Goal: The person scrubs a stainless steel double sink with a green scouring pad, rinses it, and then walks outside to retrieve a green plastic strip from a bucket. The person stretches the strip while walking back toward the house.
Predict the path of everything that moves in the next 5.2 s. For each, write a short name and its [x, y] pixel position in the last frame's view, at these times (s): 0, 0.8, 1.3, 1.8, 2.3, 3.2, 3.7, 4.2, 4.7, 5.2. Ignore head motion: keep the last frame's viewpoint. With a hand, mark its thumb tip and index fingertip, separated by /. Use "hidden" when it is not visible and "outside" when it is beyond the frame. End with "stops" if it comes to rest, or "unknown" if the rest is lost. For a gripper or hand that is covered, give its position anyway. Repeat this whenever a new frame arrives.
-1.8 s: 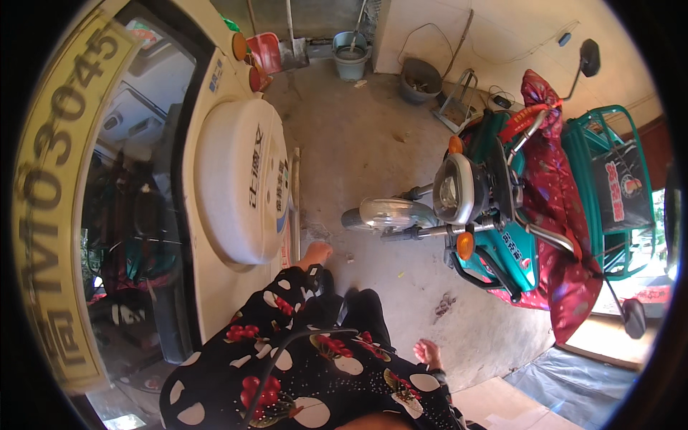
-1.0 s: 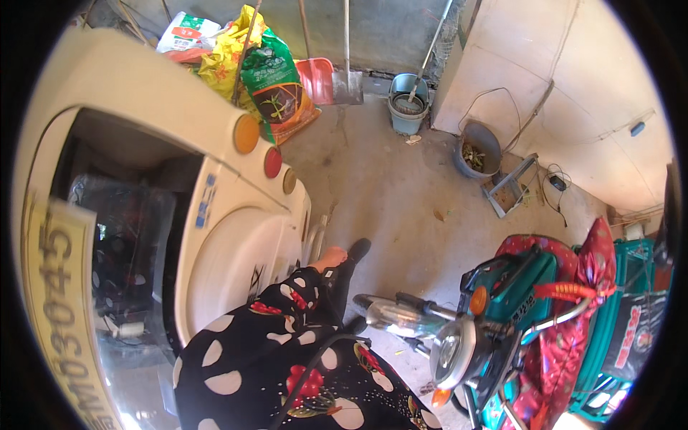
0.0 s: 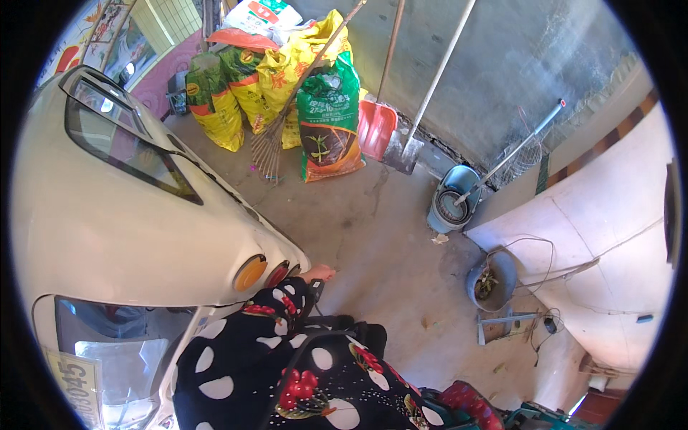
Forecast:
left hand: [333, 275]/[329, 278] [336, 282]/[337, 281] [297, 207]/[299, 209] [268, 187]/[271, 190] [253, 173]/[255, 176] [212, 145]/[215, 147] [193, 137]/[195, 138] [189, 140]/[190, 142] [189, 132]/[190, 133] [180, 126]/[183, 129]
right hand: [409, 379]/[408, 378] [460, 272]/[455, 275] [440, 197]/[439, 201] [367, 130]/[369, 134] [359, 132]/[361, 137] [317, 97]/[320, 100] [254, 79]/[257, 81] [217, 83]/[219, 82] [225, 81]/[228, 81] [225, 77]/[229, 78]

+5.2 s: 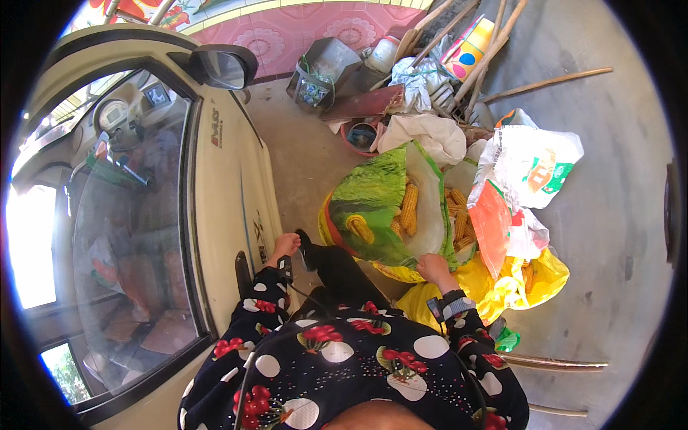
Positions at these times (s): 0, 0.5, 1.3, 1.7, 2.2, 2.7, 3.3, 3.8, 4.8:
green and yellow sack of corn: [385, 210] [387, 221] [387, 236] [377, 243] [356, 255] [354, 254] [359, 269] [358, 285] [358, 280]
left hand: [295, 234]/[297, 236] [297, 220]/[298, 224] [308, 180]/[309, 184] [371, 197]/[365, 183] [361, 214]/[366, 189] [359, 199]/[367, 193] [284, 152]/[281, 155] [365, 92]/[364, 90] [412, 88]/[406, 83]
right hand: [420, 265]/[423, 266] [422, 273]/[425, 276] [427, 272]/[430, 276] [415, 272]/[419, 275] [399, 274]/[403, 276] [399, 268]/[405, 271] [406, 282]/[420, 282] [396, 297]/[404, 299] [398, 207]/[397, 214]

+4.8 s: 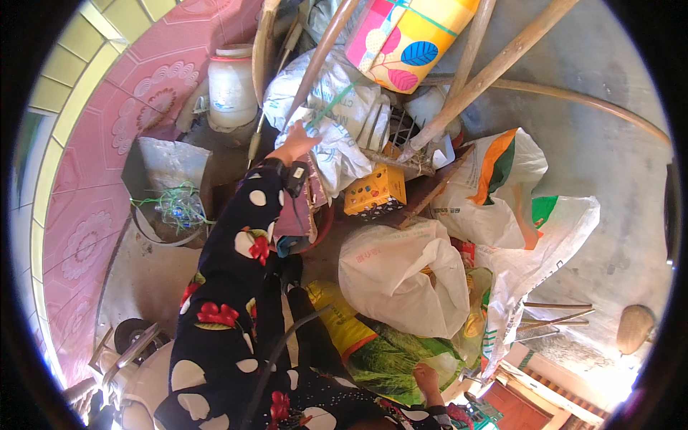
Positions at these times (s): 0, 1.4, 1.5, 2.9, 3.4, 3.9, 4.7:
pale teal-green plastic strip: [331, 105] [406, 200] [414, 200] [232, 210] [273, 257] [254, 285] [239, 308]
green and yellow sack of corn: [387, 355] [362, 323] stops
left hand: [319, 138]/[300, 122] [358, 310]/[355, 309] [352, 298]/[351, 297] [189, 232]/[196, 227] [273, 323]/[287, 313] [145, 264]/[156, 232] [145, 324]/[145, 318]
right hand: [415, 369]/[415, 366] [437, 196]/[423, 190] [441, 197]/[431, 187] [284, 242]/[282, 233] [240, 276]/[239, 266] [327, 315]/[313, 310] [319, 272]/[311, 257]

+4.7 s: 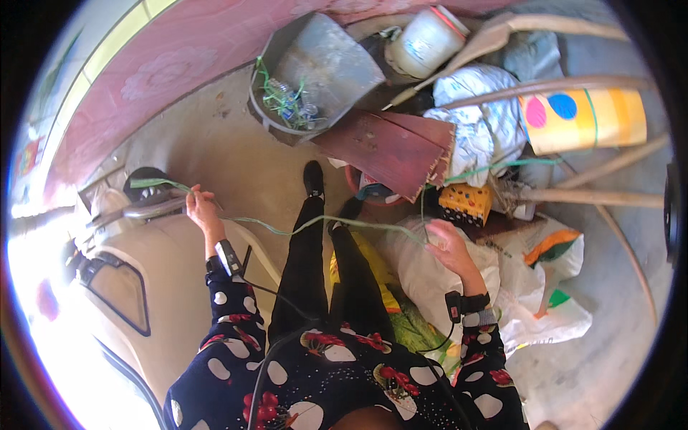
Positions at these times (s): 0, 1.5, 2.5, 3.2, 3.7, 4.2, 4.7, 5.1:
tangled bright green plastic strip: [283, 99] [311, 144] [322, 219] [405, 271] [453, 263] [463, 289] [458, 353] [447, 362]
pale teal-green plastic strip: [306, 224] [256, 160] hidden hidden hidden hidden hidden hidden
left hand: [198, 188]/[201, 182] [275, 181]/[283, 176] [242, 174]/[256, 161] [446, 279]/[468, 247] [451, 131]/[459, 131] [549, 192]/[547, 200] [540, 323]/[533, 326] [521, 336]/[514, 339]
right hand: [430, 242]/[429, 227] [347, 165]/[338, 171] [455, 279]/[449, 284] [484, 308]/[478, 310] [474, 352]/[473, 352] [437, 354]/[435, 350] [424, 385]/[424, 383] [398, 402]/[402, 397]

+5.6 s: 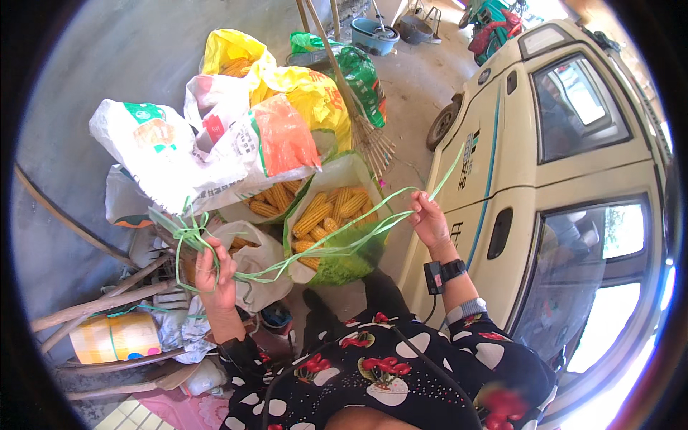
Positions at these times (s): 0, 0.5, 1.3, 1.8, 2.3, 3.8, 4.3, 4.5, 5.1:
tangled bright green plastic strip: [299, 256] [361, 187] [390, 152] [394, 138] [404, 123] [386, 118] [377, 120] [386, 123] [384, 118]
left hand: [205, 250]/[215, 241] [268, 207]/[277, 201] [337, 142]/[341, 143] [354, 114]/[360, 115] [367, 93]/[369, 96] [343, 100]/[347, 103] [315, 113]/[318, 114] [315, 118]/[317, 119] [323, 108]/[328, 110]
right hand: [425, 195]/[418, 195] [428, 136]/[423, 138] [424, 124]/[421, 126] [437, 119]/[436, 121] [438, 118]/[436, 120] [428, 98]/[427, 99] [434, 102]/[429, 104] [437, 108]/[432, 109] [428, 101]/[427, 103]

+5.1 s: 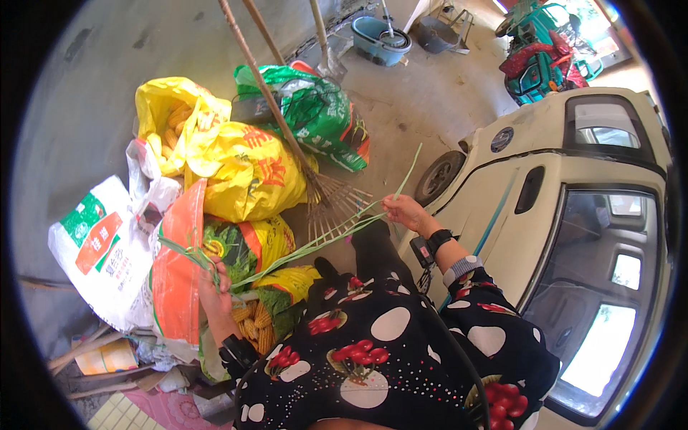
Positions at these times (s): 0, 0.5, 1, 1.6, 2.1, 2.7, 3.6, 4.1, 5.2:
tangled bright green plastic strip: [290, 258] [336, 173] [418, 65] [461, 43] [484, 39] [520, 56] [566, 113] [582, 135] [602, 195]
left hand: [205, 262]/[215, 259] [258, 165]/[264, 165] [369, 37]/[371, 42] [437, 8]/[438, 12] [468, 9]/[471, 13] [520, 42]/[520, 45] [576, 117]/[576, 123] [589, 137]/[590, 142] [604, 182]/[603, 185]
right hand: [387, 199]/[386, 201] [420, 141]/[416, 144] [469, 80]/[466, 81] [509, 90]/[508, 90] [524, 91]/[522, 91] [550, 109]/[550, 109] [565, 127]/[566, 129] [582, 149]/[582, 150] [603, 230]/[603, 229]

